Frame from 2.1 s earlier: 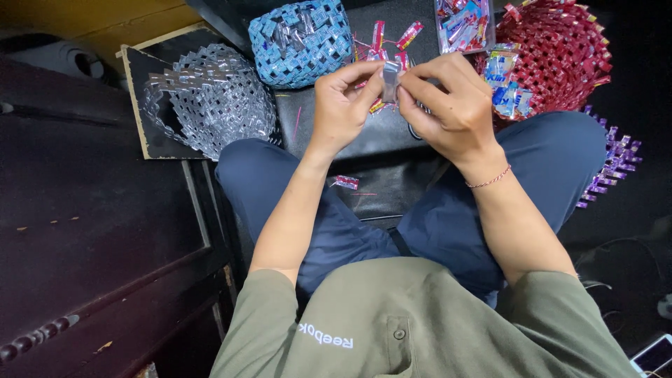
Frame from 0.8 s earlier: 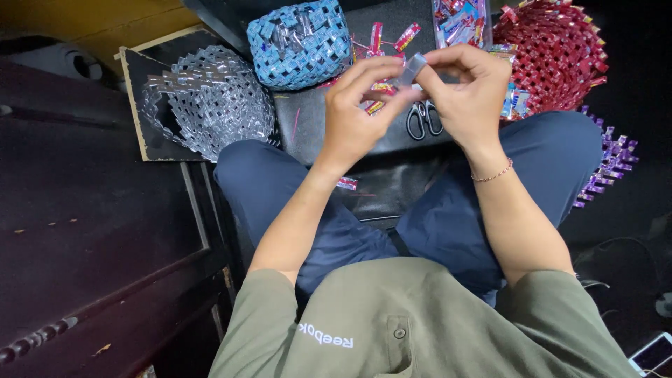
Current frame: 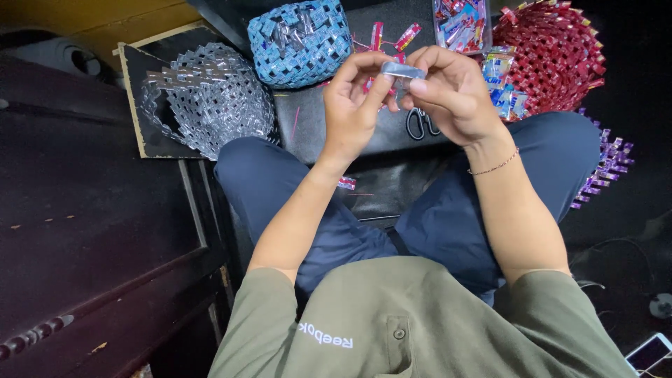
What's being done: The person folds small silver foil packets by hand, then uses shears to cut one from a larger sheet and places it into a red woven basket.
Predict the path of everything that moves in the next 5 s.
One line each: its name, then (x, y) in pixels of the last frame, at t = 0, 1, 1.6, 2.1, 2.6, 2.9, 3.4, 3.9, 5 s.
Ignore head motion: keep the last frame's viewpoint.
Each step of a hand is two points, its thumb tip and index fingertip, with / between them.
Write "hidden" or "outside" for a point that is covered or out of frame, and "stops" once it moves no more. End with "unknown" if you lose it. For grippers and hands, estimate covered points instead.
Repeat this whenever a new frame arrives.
small silver foil strip: (402, 72) (401, 76) (348, 63) (385, 79) (418, 78) (414, 90) (407, 108) (410, 108) (417, 116)
left hand: (391, 79)/(388, 61) (391, 82)/(387, 64) (340, 65)/(337, 50) (387, 89)/(382, 67) (409, 96)/(407, 73) (400, 102)/(400, 88) (409, 116)/(401, 109) (400, 100)/(402, 93) (407, 104)/(416, 96)
right hand: (415, 90)/(420, 79) (415, 87)/(414, 78) (429, 83)/(429, 79) (394, 89)/(398, 61) (420, 67)/(437, 60) (414, 83)/(419, 61) (418, 95)/(425, 88) (415, 92)/(428, 84) (427, 95)/(426, 101)

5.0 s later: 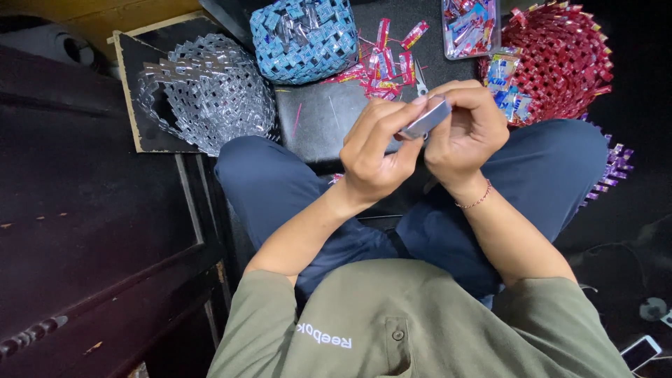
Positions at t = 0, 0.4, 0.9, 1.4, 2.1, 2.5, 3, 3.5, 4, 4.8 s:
small silver foil strip: (425, 119) (418, 127) (421, 129) (446, 99) (414, 99) (422, 97) (418, 84) (422, 89) (418, 85) (415, 77)
left hand: (415, 106)/(427, 98) (418, 105)/(420, 101) (422, 107)/(422, 107) (429, 118)/(419, 101) (403, 112)/(399, 94) (412, 119)/(407, 99) (406, 104)/(396, 86) (405, 107)/(399, 89) (400, 106)/(396, 89) (403, 96)/(407, 87)
right hand: (437, 98)/(434, 103) (424, 102)/(428, 93) (425, 98)/(431, 97) (456, 78)/(470, 76) (422, 110)/(427, 78) (427, 83)/(434, 68) (441, 91)/(444, 53) (432, 86)/(443, 77) (428, 89)/(431, 79) (414, 85)/(415, 81)

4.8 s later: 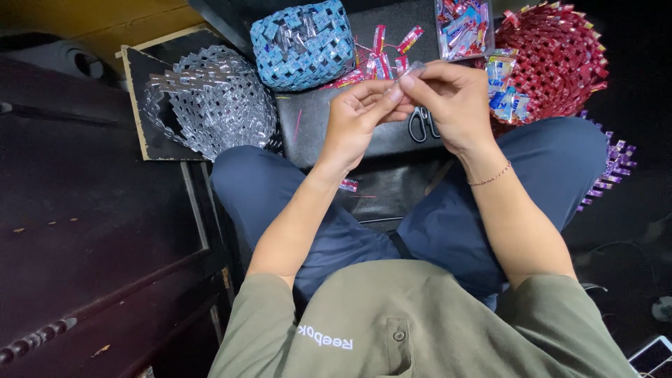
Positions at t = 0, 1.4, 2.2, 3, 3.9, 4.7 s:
small silver foil strip: (407, 78) (357, 107) (360, 93) (324, 47) hidden hidden
left hand: (396, 96)/(401, 88) (342, 101)/(342, 107) (327, 79)/(339, 82) (268, 62)/(270, 53) (308, 72)/(309, 68) (387, 128)/(379, 88)
right hand: (407, 86)/(408, 82) (369, 108)/(371, 122) (379, 105)/(375, 103) (330, 46)/(330, 50) (377, 52)/(374, 52) (412, 69)/(408, 57)

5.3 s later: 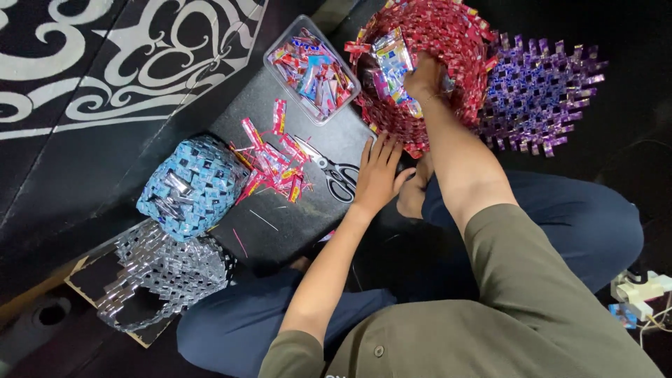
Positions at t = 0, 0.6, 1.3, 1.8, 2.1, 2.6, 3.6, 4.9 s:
colorful Klin detergent sachets: (393, 58) (402, 84) (489, 241) (407, 232) (392, 192) (354, 178) (410, 238) (408, 209)
black-handled shears: (329, 168) (329, 168) (329, 168) (329, 168) (329, 168) (437, 147) (470, 187) (489, 196)
left hand: (414, 169)/(400, 141) (413, 175)/(398, 145) (379, 173)/(377, 155) (375, 145)/(377, 137) (369, 142)/(370, 137) (354, 136)/(349, 122) (379, 188)/(407, 167) (397, 158)/(379, 123)
right hand: (411, 76)/(416, 61) (430, 69)/(428, 56) (447, 53)/(448, 52) (420, 127)/(414, 124) (443, 133)/(449, 119) (437, 151)/(455, 123) (437, 142)/(452, 128) (435, 144)/(459, 123)

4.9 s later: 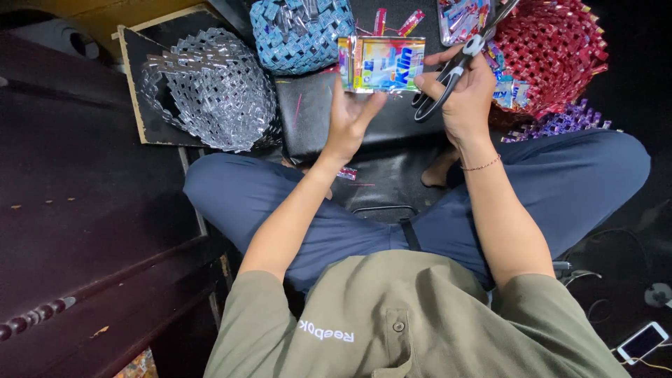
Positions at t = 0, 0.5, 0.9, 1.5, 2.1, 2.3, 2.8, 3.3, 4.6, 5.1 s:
colorful Klin detergent sachets: (382, 65) (366, 75) (320, 55) (325, 57) (330, 58) (330, 57) (331, 58) (333, 58) (338, 57) (345, 59)
black-handled shears: (467, 55) (427, 54) (359, 98) (352, 108) (360, 106) (360, 106) (360, 107) (360, 107) (370, 102) (376, 101)
left hand: (382, 99)/(363, 62) (381, 91)/(379, 82) (343, 66)/(345, 56) (348, 70)/(351, 62) (351, 70)/(355, 61) (352, 70)/(357, 62) (353, 70)/(358, 62) (354, 70)/(358, 61) (358, 69)/(361, 63) (363, 71)/(368, 68)
right hand: (420, 83)/(444, 58) (405, 92)/(423, 55) (385, 117)/(381, 105) (362, 131)/(367, 115) (363, 125)/(366, 112) (363, 125)/(367, 113) (363, 126)/(367, 114) (364, 126)/(368, 117) (370, 118)/(372, 109) (372, 119)/(374, 108)

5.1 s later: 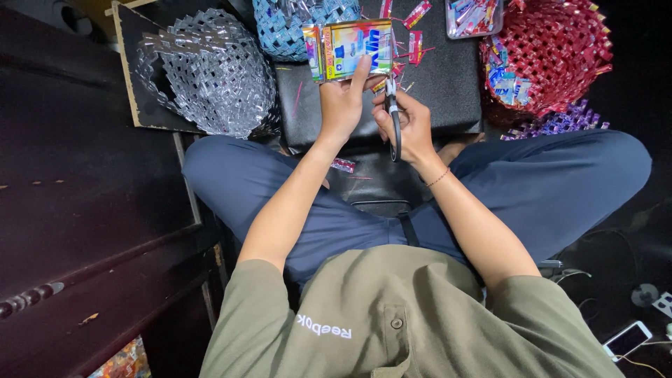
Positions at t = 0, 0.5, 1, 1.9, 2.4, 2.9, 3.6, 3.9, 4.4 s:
colorful Klin detergent sachets: (349, 50) (350, 52) (350, 53) (354, 50) (398, 67) (395, 62) (366, 49) (329, 27) (345, 36)
black-handled shears: (392, 97) (393, 95) (391, 95) (422, 74) (474, 55) (474, 62) (441, 68) (390, 98) (377, 102)
left hand: (368, 64)/(372, 60) (370, 65)/(373, 60) (370, 67)/(372, 63) (372, 67)/(373, 62) (384, 89)/(381, 65) (384, 80)/(382, 66) (373, 71)/(375, 69) (340, 48)/(341, 40) (355, 58)/(357, 54)
right hand: (374, 114)/(376, 102) (375, 112)/(379, 104) (374, 113)/(378, 106) (408, 82)/(403, 82) (434, 74)/(448, 58) (423, 79)/(444, 64) (401, 85)/(417, 68) (373, 114)/(372, 106) (360, 123)/(363, 110)

